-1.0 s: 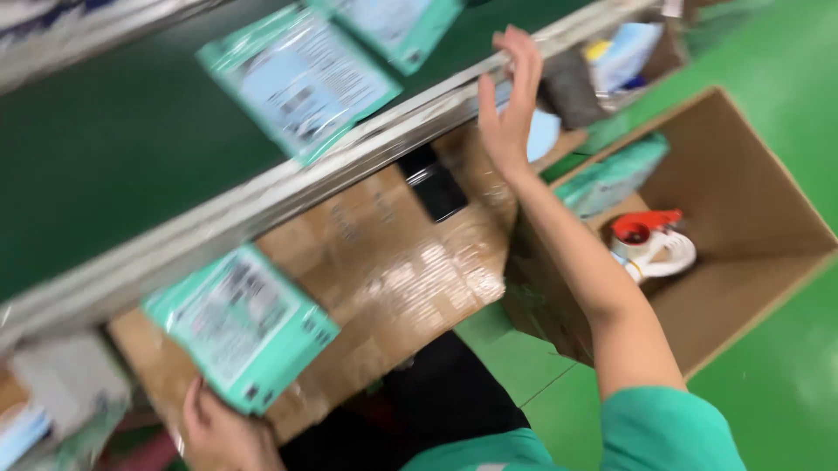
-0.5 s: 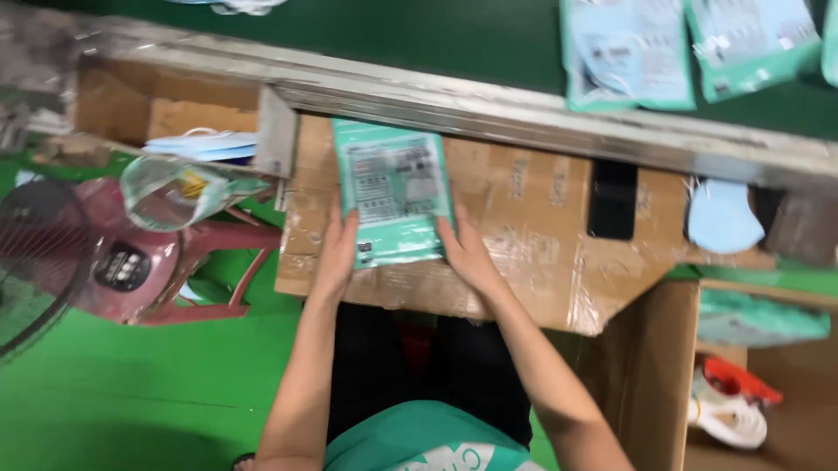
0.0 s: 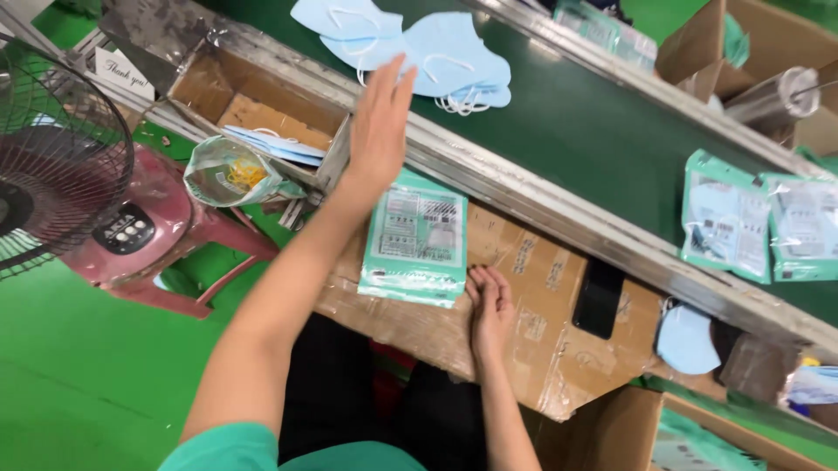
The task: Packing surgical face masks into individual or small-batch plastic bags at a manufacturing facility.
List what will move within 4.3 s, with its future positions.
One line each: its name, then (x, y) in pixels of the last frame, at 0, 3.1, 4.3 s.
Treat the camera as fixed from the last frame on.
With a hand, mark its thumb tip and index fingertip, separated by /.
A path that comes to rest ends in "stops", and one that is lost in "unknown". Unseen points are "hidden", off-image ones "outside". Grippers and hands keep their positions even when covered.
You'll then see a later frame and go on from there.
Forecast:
bunch of blue masks: (452, 63) (490, 316) (434, 302)
left hand: (393, 110)/(408, 69) (492, 335)/(497, 283) (419, 266)/(420, 259)
right hand: (492, 282)/(486, 267) (506, 321)/(506, 300) (469, 288)/(471, 267)

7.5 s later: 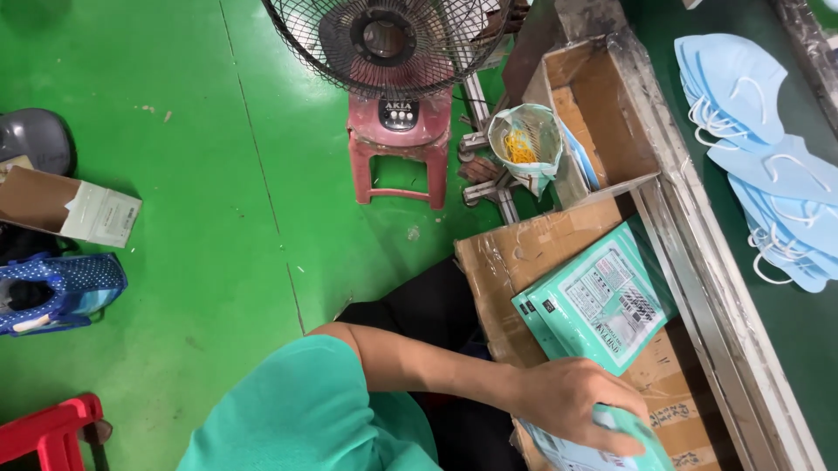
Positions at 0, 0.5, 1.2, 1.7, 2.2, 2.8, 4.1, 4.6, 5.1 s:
teal plastic mask bag: (602, 442) (591, 450) outside stops
bunch of blue masks: (786, 209) (786, 209) (786, 209) (806, 208) outside outside (595, 389) (614, 422) (619, 419)
teal plastic mask bag: hidden hidden hidden hidden hidden hidden (713, 338) (762, 408) (748, 406)
left hand: (626, 449)/(634, 421) (615, 463)/(615, 449) (694, 336)/(744, 301) (828, 267)/outside outside outside/(683, 466) (637, 375)/(655, 372) (679, 440)/(696, 440) (638, 417)/(645, 390)

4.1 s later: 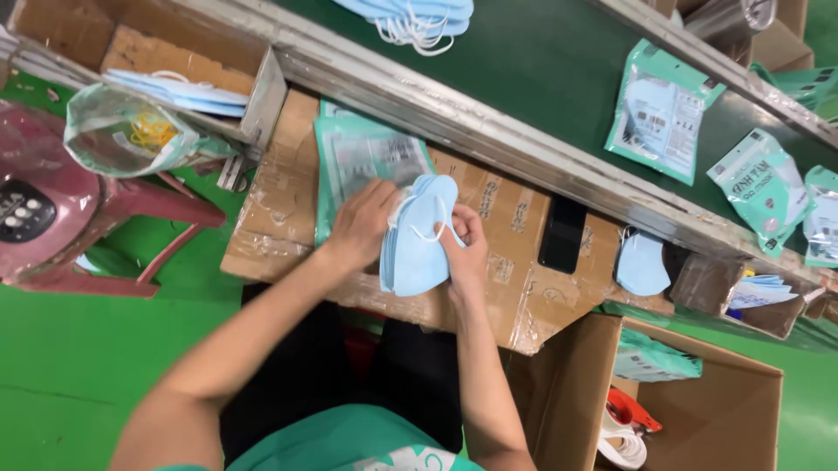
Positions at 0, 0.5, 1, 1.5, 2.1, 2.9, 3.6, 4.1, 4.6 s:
stack of empty teal bags: (356, 164) (356, 164) (356, 164) (356, 164) (356, 164) (356, 164) (411, 179) (384, 173) (397, 159)
bunch of blue masks: (419, 235) (444, 244) (442, 242) (428, 189) (433, 256) (448, 296) hidden hidden hidden
teal plastic mask bag: (373, 164) (446, 172) (447, 180) (461, 188) (534, 253) (538, 274) (750, 100) stops
left hand: (400, 220)/(404, 206) (441, 246)/(445, 237) (429, 245)/(418, 219) (450, 292)/(453, 281) (421, 251)/(422, 234) (451, 264)/(451, 259) (419, 197)/(388, 143) (335, 152)/(315, 118) (376, 125)/(364, 67)
right hand: (439, 226)/(443, 209) (453, 237)/(466, 226) (468, 237)/(503, 214) (455, 247)/(450, 246) (511, 252)/(523, 237) (491, 267)/(496, 270) (660, 176)/(693, 156) (473, 214)/(477, 194) (462, 197)/(464, 183)

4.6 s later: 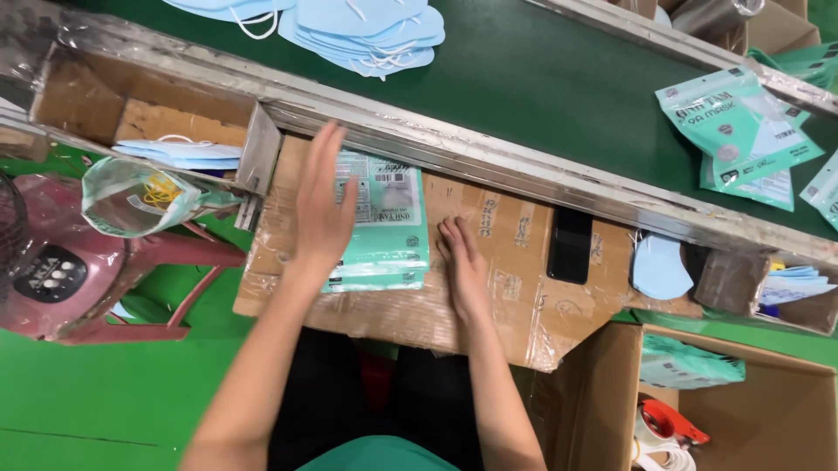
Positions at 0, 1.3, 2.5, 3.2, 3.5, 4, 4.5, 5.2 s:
bunch of blue masks: (367, 31) (496, 308) (412, 271) (444, 292) (433, 287) (477, 260) (470, 301) (455, 387)
teal plastic mask bag: hidden hidden (354, 227) (445, 210) (404, 236) (477, 235) (455, 385) (461, 362)
left hand: (353, 177)/(334, 125) (478, 328)/(468, 251) (383, 251)/(387, 243) (397, 279)/(373, 254) (416, 297)/(416, 276) (473, 351)/(478, 322) (445, 373)/(438, 362) (431, 337)/(429, 334)
right hand: (450, 234)/(453, 218) (479, 317)/(534, 271) (435, 251)/(442, 227) (468, 267)/(475, 251) (461, 272)/(477, 247) (497, 275)/(490, 258) unknown

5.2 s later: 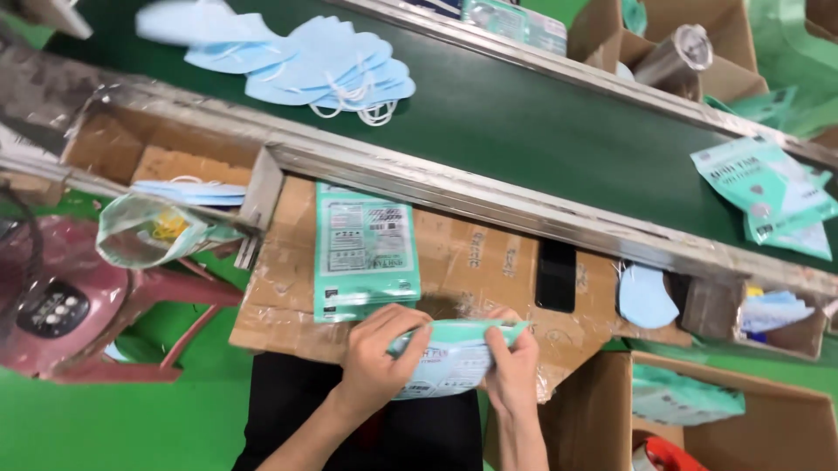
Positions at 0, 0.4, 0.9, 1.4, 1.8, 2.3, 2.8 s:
bunch of blue masks: (445, 366) (466, 341) hidden hidden hidden hidden hidden
teal plastic mask bag: (453, 355) (478, 330) (596, 160) stops
bunch of blue masks: (335, 68) (335, 68) (330, 74) (542, 324) (512, 326) (520, 323) (486, 309)
left hand: (426, 331)/(425, 328) (450, 305)/(446, 293) (373, 96)/(372, 88) (505, 343)/(507, 264) (504, 358)/(492, 274) (501, 335)/(499, 287) (378, 291)/(385, 278)
right hand: (495, 330)/(495, 330) (492, 313)/(499, 312) (492, 288)/(494, 267) (527, 324)/(549, 296) (502, 339)/(555, 297) (529, 344)/(547, 315) (519, 310)/(524, 287)

